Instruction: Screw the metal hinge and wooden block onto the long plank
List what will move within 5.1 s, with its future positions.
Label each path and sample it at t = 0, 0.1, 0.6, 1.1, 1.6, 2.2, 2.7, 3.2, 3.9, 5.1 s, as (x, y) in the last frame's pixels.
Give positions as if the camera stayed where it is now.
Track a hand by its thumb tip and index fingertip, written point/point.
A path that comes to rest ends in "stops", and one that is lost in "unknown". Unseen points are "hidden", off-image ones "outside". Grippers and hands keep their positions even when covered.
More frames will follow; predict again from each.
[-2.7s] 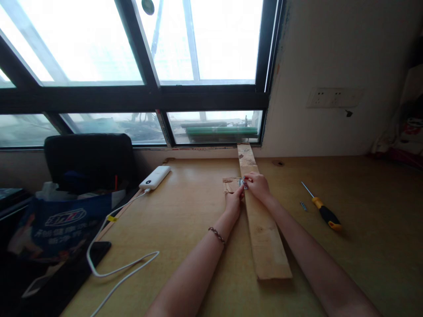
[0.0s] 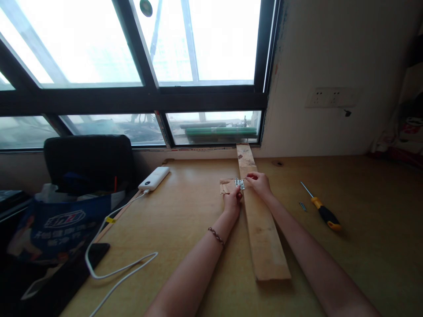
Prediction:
black and yellow screwdriver: (323, 210) (323, 210) (323, 210) (323, 210) (323, 210) (323, 210) (323, 210) (323, 210) (321, 209) (282, 216)
left hand: (241, 186)/(238, 185) (241, 186)/(238, 185) (241, 185)/(239, 185) (242, 185)/(240, 185) (243, 186)/(240, 184) (242, 186)/(241, 186) (238, 185)/(238, 189) (237, 185)/(236, 188) (239, 167)/(237, 177) (284, 209)/(287, 210)
right hand: (246, 177)/(246, 176) (246, 178)/(245, 177) (244, 179)/(241, 181) (244, 179)/(242, 181) (245, 179)/(243, 181) (244, 179)/(244, 179) (243, 180)/(244, 180) (243, 178)/(245, 177) (314, 201)/(321, 198) (283, 204)/(273, 193)

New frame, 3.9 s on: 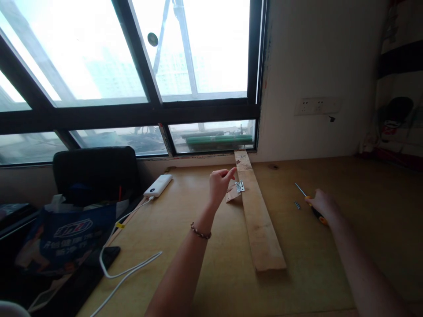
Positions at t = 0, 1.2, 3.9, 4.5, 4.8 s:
black and yellow screwdriver: (313, 206) (273, 208) (212, 191) (213, 157) (216, 163)
left hand: (237, 170)/(235, 179) (275, 203)/(277, 203) (223, 183)/(217, 184) (217, 148)/(213, 154) (220, 152)/(216, 159)
right hand: (307, 199)/(314, 196) (275, 200)/(267, 192) (239, 194)/(238, 180) stops

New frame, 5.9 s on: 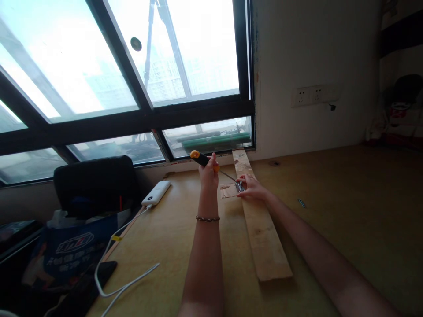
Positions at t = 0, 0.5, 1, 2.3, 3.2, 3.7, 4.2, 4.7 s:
black and yellow screwdriver: (210, 164) (213, 163) hidden (225, 162) (227, 169) (221, 169) (221, 172) (210, 166)

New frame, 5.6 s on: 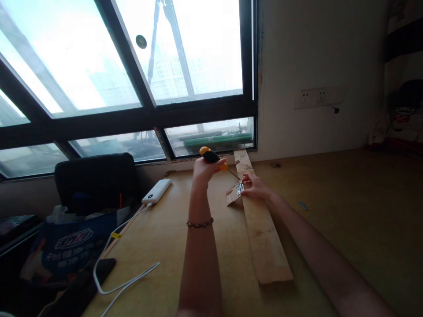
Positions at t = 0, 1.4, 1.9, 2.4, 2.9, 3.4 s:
black and yellow screwdriver: (217, 162) (224, 163) (224, 163) (225, 162) (229, 163) (234, 161)
left hand: (226, 159)/(219, 160) (232, 165)/(226, 163) (232, 166)/(229, 163) (233, 166)/(226, 159) (238, 165)/(229, 156) (242, 162)/(226, 149)

